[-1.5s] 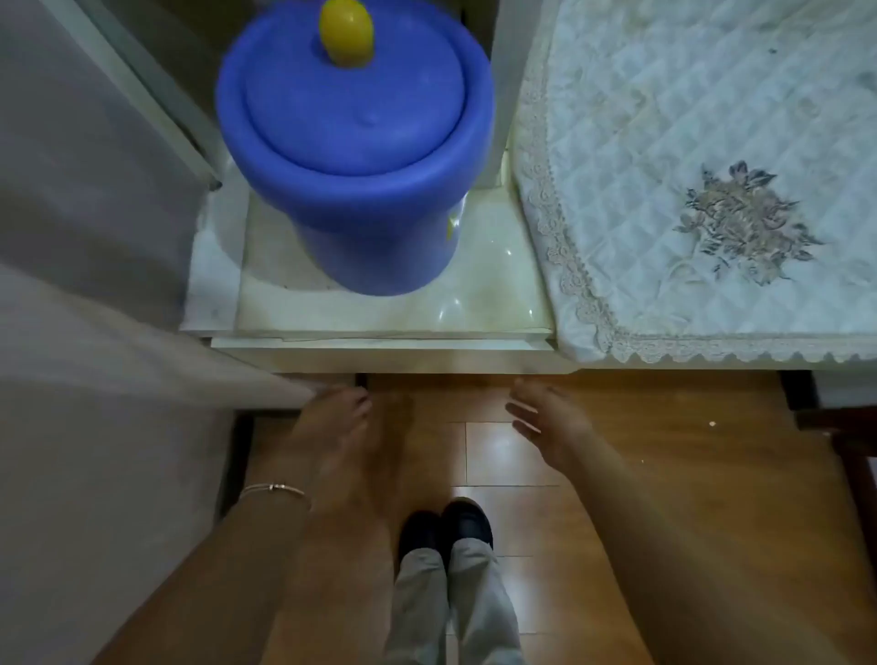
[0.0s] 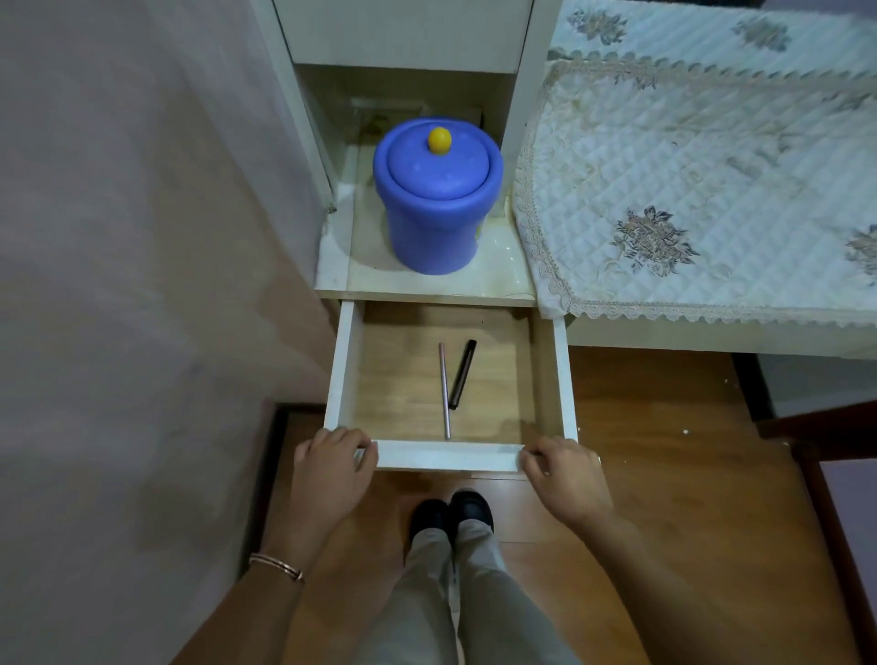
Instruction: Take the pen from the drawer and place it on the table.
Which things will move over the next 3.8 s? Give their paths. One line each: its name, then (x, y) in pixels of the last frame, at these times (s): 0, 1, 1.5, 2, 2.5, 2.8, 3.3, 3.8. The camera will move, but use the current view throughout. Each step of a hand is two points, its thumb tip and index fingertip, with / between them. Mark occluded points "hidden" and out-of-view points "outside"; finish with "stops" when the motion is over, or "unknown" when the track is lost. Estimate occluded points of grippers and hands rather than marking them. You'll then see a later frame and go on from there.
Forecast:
thin silver-pink pen: (445, 391) (435, 401) (531, 275) (579, 212) stops
thick black pen: (462, 374) (477, 391) (586, 270) (639, 208) stops
small white wooden drawer: (447, 398) (441, 407) (441, 407) (441, 407) (441, 407) (441, 407) (449, 401) (449, 358)
left hand: (373, 442)/(370, 456) (438, 401)/(427, 402) (531, 281)/(530, 279) (581, 206)/(570, 208) (551, 233)/(547, 233) (406, 381)/(402, 388) (347, 489)/(335, 465) (353, 385)/(350, 324)
right hand: (528, 448)/(527, 460) (469, 391)/(477, 390) (578, 278)/(580, 280) (640, 204)/(643, 206) (642, 242)/(644, 232) (552, 403)/(555, 398) (509, 489)/(547, 463) (502, 388)/(531, 327)

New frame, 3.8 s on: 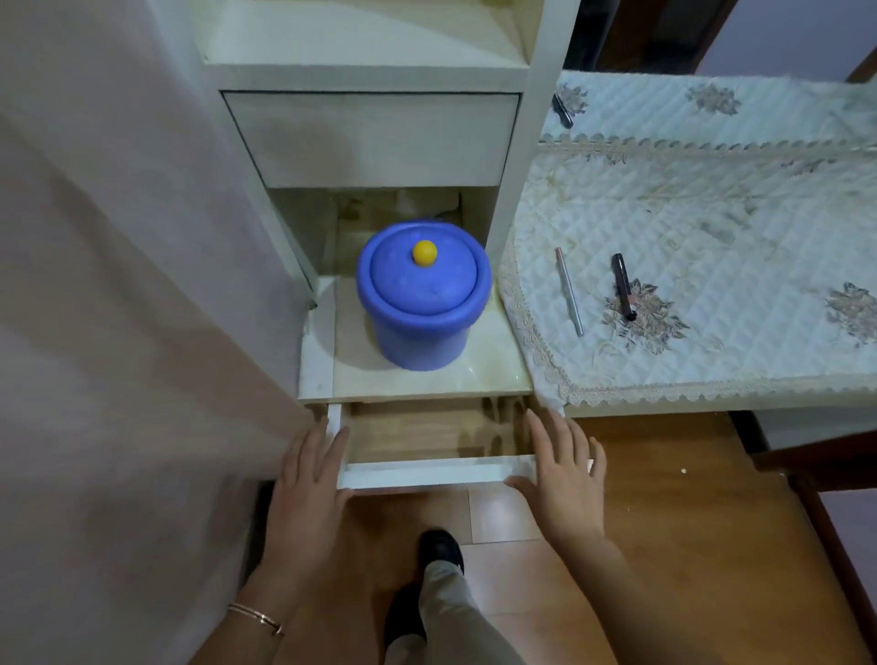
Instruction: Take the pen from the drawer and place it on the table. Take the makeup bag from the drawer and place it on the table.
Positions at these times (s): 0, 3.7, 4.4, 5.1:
small white wooden drawer: (445, 446) hidden hidden (462, 420)
wide white drawer: hidden hidden (703, 430) (766, 445)

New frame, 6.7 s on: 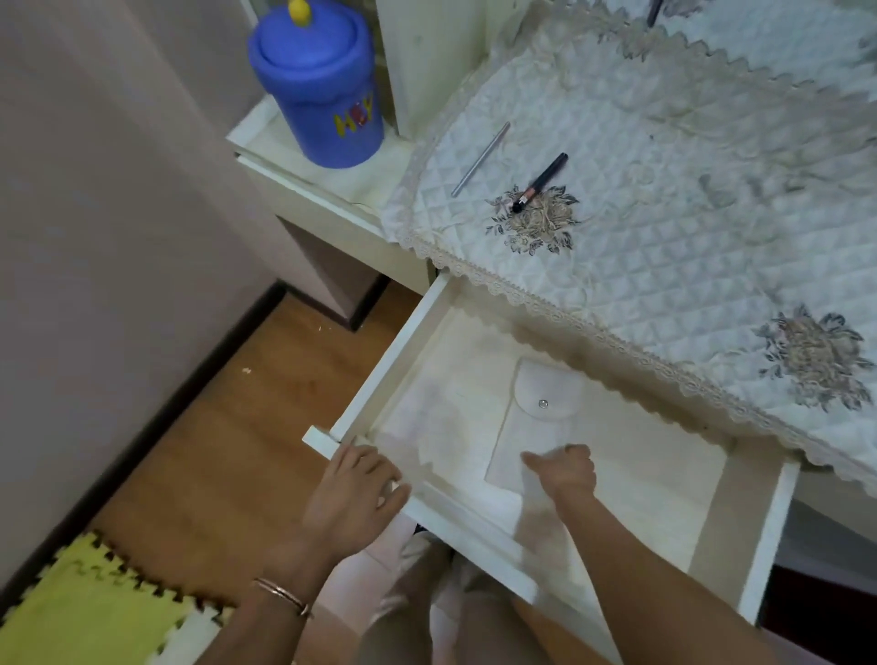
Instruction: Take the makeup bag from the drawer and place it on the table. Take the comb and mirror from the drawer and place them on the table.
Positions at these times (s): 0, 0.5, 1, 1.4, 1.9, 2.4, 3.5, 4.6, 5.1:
white makeup pouch: (534, 428) (579, 397) (649, 225) stops
wide white drawer: (541, 459) (541, 459) (541, 459) (541, 459) (531, 466) (560, 410) (590, 369) stops
left hand: (410, 479)/(395, 491) (423, 513)/(411, 469) (427, 508)/(411, 465) (424, 505)/(406, 481) (403, 518)/(402, 483) (462, 410)/(456, 388) (483, 377)/(495, 348) outside unknown
right hand: (522, 454)/(565, 458) (580, 419)/(592, 415) (624, 267)/(640, 266) (594, 445)/(591, 422) (555, 633)/(588, 627) (608, 512)/(646, 502) (687, 485)/(716, 455) outside unknown

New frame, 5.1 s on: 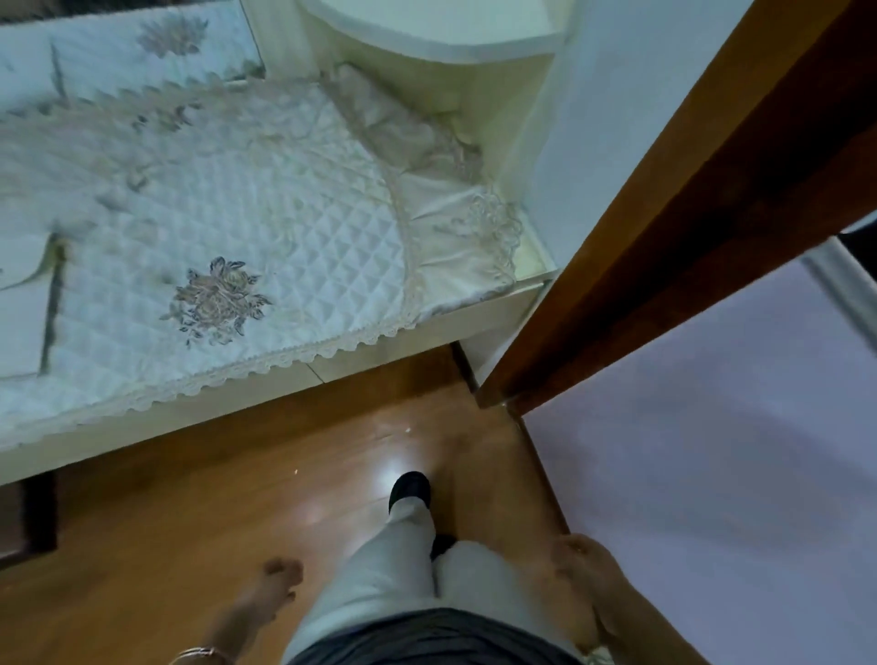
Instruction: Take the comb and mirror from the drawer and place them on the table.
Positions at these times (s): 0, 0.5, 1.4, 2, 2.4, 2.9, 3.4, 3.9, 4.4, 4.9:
yellow hand mirror: hidden hidden hidden (424, 352) (424, 352) (424, 352) (424, 352) (420, 385) (430, 396) (276, 270)
white comb: hidden hidden hidden hidden (484, 387) (484, 387) (484, 387) (478, 379) (478, 393) (390, 256)
small white wooden drawer: (428, 333) (428, 333) (441, 336) (443, 362) (444, 363) (459, 404) (459, 417) stops

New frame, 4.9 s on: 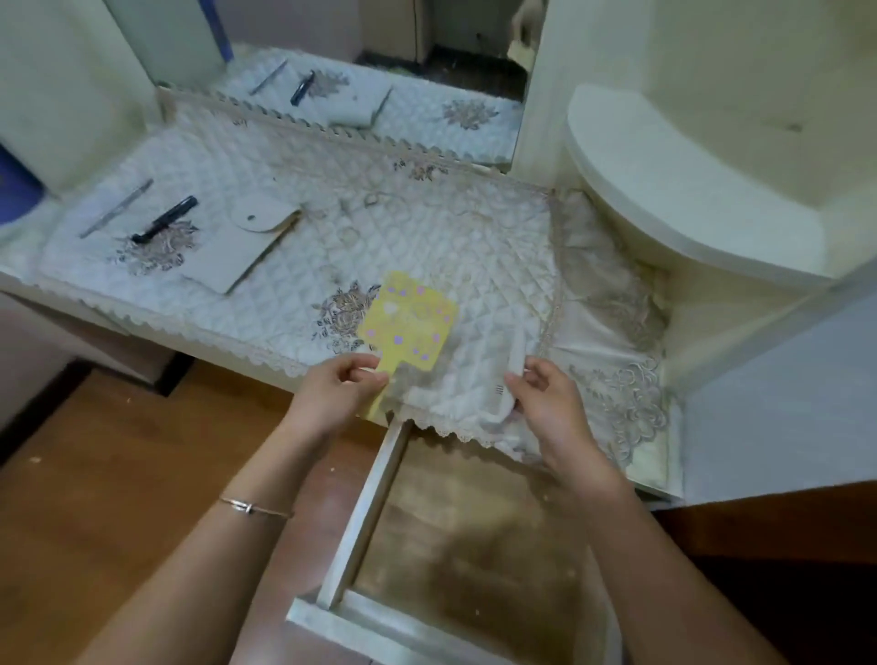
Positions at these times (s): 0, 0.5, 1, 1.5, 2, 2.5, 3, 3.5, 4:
yellow hand mirror: (404, 328) (382, 299) stops
white comb: (504, 376) (458, 323) (458, 323) (458, 323) (458, 323) (458, 323) (458, 323) (458, 323) hidden
small white wooden drawer: (473, 555) (473, 555) (473, 555) (480, 555) (491, 491) (498, 458) (513, 460) (513, 460) hidden
left hand: (385, 375)/(385, 365) (357, 331)/(357, 320) (369, 570)/(369, 522) (348, 644)/(340, 559) (396, 505)/(401, 415) (400, 423)/(420, 382) (348, 560)/(349, 538) outside outside
right hand: (508, 374)/(502, 360) (465, 319)/(484, 308) (531, 612)/(546, 588) outside (558, 582)/(609, 492) (583, 496)/(611, 432) (532, 587)/(546, 535) (430, 581)/(442, 563) (208, 525)/(221, 518)

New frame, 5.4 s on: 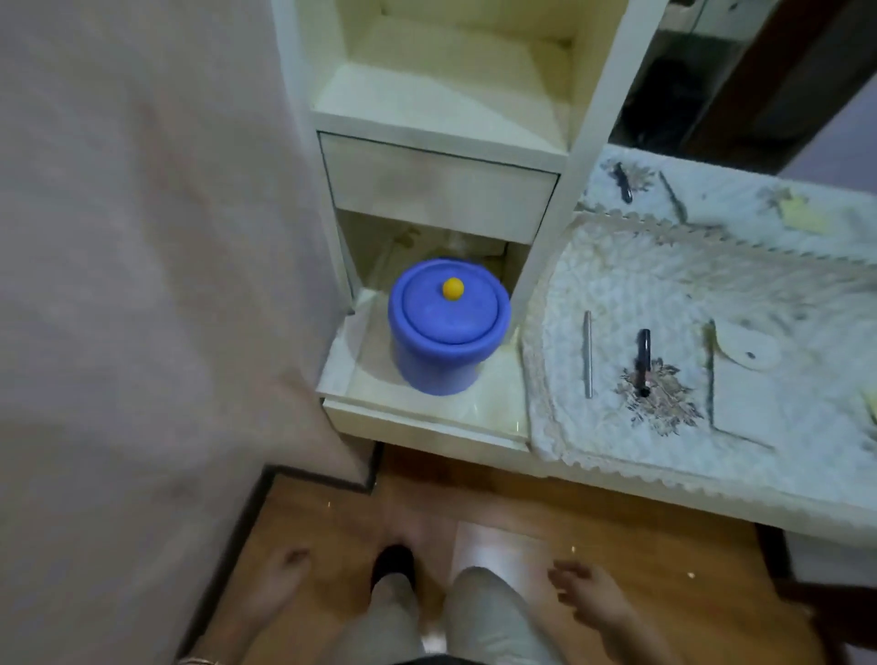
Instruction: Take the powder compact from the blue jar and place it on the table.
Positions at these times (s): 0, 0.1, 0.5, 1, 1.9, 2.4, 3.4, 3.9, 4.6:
blue jar lid with yellow knob: (451, 303) (451, 303) (447, 301) (543, 297) (527, 380) (527, 380) (548, 350) (439, 296) (439, 300)
round white powder compact: hidden hidden hidden (449, 304) (433, 315) (615, 312) (613, 361) stops
right hand: (549, 575)/(550, 572) (534, 539)/(534, 530) (458, 296)/(471, 267) (546, 297)/(555, 284) (435, 329)/(434, 312) (606, 326)/(616, 299) (553, 346)/(552, 341) (448, 284)/(444, 269) (449, 290)/(445, 274)

